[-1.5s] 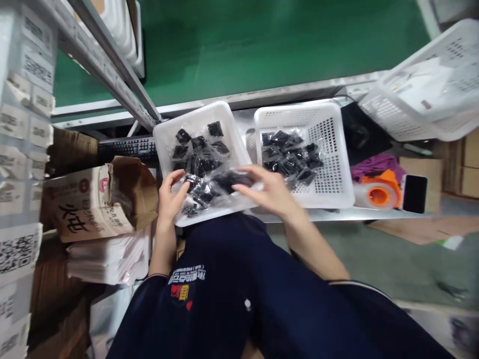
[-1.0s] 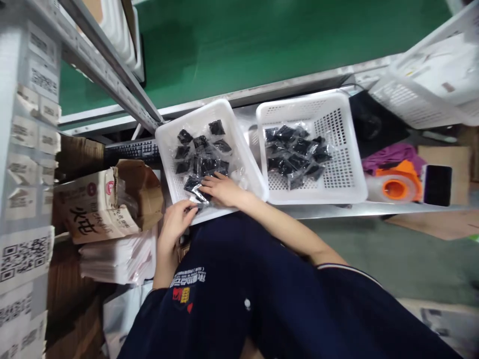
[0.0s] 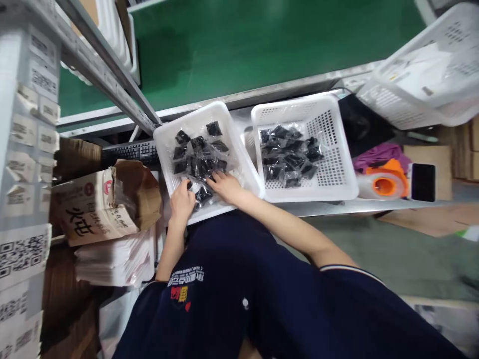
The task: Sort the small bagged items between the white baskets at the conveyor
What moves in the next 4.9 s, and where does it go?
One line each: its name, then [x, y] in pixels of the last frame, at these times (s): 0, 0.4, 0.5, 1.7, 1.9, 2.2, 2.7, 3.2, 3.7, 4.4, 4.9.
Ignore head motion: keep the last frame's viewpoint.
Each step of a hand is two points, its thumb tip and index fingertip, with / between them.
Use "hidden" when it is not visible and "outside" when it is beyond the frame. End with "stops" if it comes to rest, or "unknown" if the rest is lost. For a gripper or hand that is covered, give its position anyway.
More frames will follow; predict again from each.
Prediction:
bagged black part: hidden hidden hidden [191, 193] [238, 183] [270, 160] hidden hidden hidden hidden hidden
bagged black part: hidden hidden hidden hidden hidden [214, 169] [213, 168] [306, 153] hidden hidden hidden
bagged black part: hidden hidden hidden hidden hidden [180, 153] [179, 168] [179, 178] hidden hidden hidden
bagged black part: hidden hidden hidden hidden hidden hidden hidden [213, 180] [214, 190] [239, 178] hidden
left hand: [189, 192]/[191, 181] [203, 197]/[198, 177] [197, 194]/[196, 178] [193, 192]/[187, 186] [212, 188]/[210, 172] [192, 177]/[190, 157] [182, 165]/[174, 158] [174, 171]/[170, 167] [199, 168]/[189, 156] [192, 162]/[194, 166] [196, 164]/[198, 154]
right hand: [217, 184]/[209, 181] [217, 190]/[209, 184] [218, 188]/[210, 184] [247, 190]/[260, 153] [234, 195]/[235, 175] [252, 172]/[259, 147] [215, 166]/[212, 162] [298, 158]/[314, 142] [216, 189]/[217, 181] [242, 171]/[246, 167] [279, 167]/[294, 146]

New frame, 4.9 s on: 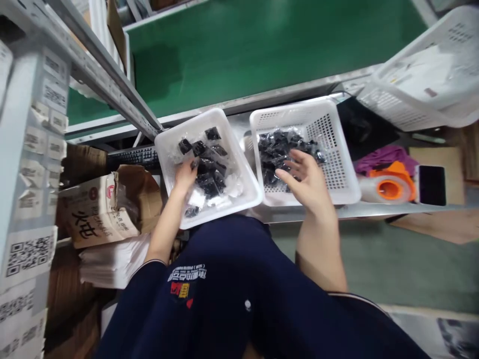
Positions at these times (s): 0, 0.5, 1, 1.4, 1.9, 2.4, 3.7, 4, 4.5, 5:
bagged black part: [201, 166] [246, 177] [278, 162] hidden hidden hidden hidden hidden hidden hidden
bagged black part: hidden [217, 188] [215, 179] [304, 158] hidden hidden hidden hidden hidden hidden
small bagged black part: [192, 211] [192, 211] [192, 211] [192, 210] [175, 188] [189, 163] hidden hidden hidden hidden
bagged black part: hidden hidden hidden [218, 180] [218, 179] [291, 154] hidden hidden hidden hidden
bagged black part: hidden hidden hidden hidden hidden hidden [217, 172] [217, 181] [223, 184] [280, 158]
left hand: [195, 169]/[198, 160] [210, 170]/[219, 153] [218, 179]/[213, 180] [197, 200]/[192, 194] [173, 187]/[174, 191] [194, 167]/[195, 159] [212, 176]/[206, 158] [209, 177]/[208, 174] [210, 170]/[210, 156] [210, 163]/[210, 166]
right hand: [274, 171]/[289, 151] [245, 177]/[249, 158] [260, 180]/[277, 149] [283, 164]/[309, 131] [223, 181]/[221, 182] [292, 165]/[304, 154] [272, 167]/[294, 144] [221, 177]/[219, 163] [224, 179]/[219, 177] [271, 166]/[285, 146]

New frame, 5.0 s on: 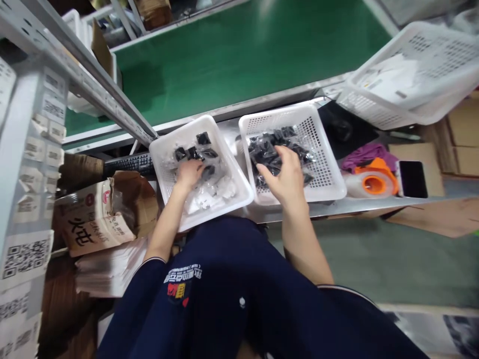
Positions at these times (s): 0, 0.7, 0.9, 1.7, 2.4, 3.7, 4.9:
bagged black part: [207, 172] [288, 147] [291, 161] hidden hidden hidden hidden
bagged black part: hidden hidden [203, 167] [322, 157] hidden hidden hidden
left hand: [203, 167]/[203, 169] [204, 164]/[207, 150] [202, 165]/[208, 164] [199, 163]/[198, 155] [197, 150]/[194, 147] [205, 124]/[208, 122] [203, 179]/[198, 169]
right hand: [257, 166]/[270, 148] [280, 150]/[302, 132] [278, 157]/[301, 135] [300, 154]/[311, 148] [249, 167]/[262, 140] [306, 187]/[318, 174] [212, 197]/[211, 164]

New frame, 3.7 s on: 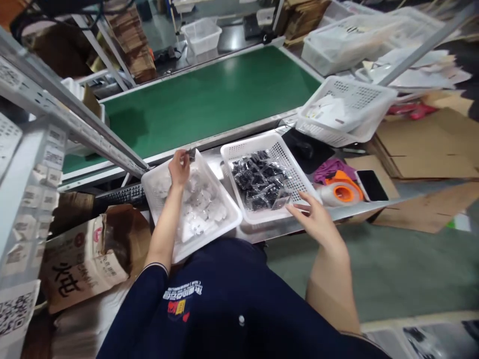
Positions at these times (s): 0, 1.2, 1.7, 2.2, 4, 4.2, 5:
bagged white part: hidden [203, 207] [243, 192] [279, 164] stops
bagged white part: hidden [186, 200] [180, 210] [242, 193] [292, 180] [292, 180] hidden
bagged white part: hidden hidden hidden hidden hidden [194, 198] [225, 187]
left hand: [191, 155]/[193, 152] [193, 205]/[187, 195] [170, 209]/[175, 204] unknown
right hand: [283, 203]/[292, 190] [202, 221]/[199, 190] [239, 191]/[239, 179] [248, 196]/[239, 186] [235, 196]/[224, 179] [220, 208]/[208, 182] [263, 186]/[263, 166]

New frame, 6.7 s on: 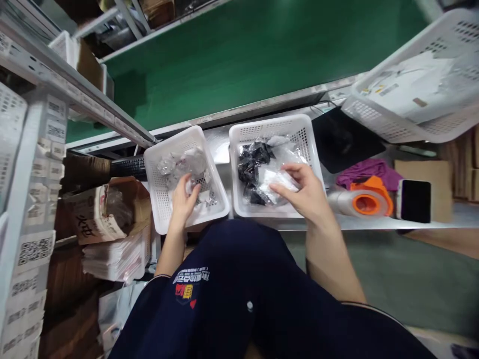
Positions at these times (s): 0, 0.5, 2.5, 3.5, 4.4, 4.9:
bagged white part: hidden hidden [213, 201] [231, 197] [272, 167] hidden
left hand: [202, 186]/[193, 175] [177, 185]/[175, 177] [204, 181]/[212, 179] [236, 195]/[239, 187] [191, 188]/[192, 182] [208, 190]/[196, 188]
right hand: [268, 185]/[279, 169] [265, 193]/[272, 173] [258, 196]/[265, 168] [239, 194]/[238, 184] [265, 188]/[273, 168] [209, 212]/[208, 185]

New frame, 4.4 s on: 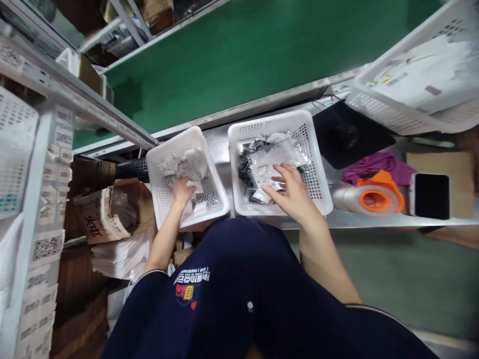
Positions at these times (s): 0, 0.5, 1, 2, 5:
bagged white part: hidden [210, 189] [270, 167] [269, 167] hidden
left hand: [192, 188]/[192, 183] [204, 189]/[194, 187] [199, 191]/[192, 186] [199, 169]/[189, 163] [216, 195]/[213, 185]
right hand: [262, 186]/[270, 166] [205, 210]/[205, 184] [258, 175]/[272, 162] [272, 187]/[286, 166] [246, 193]/[259, 163]

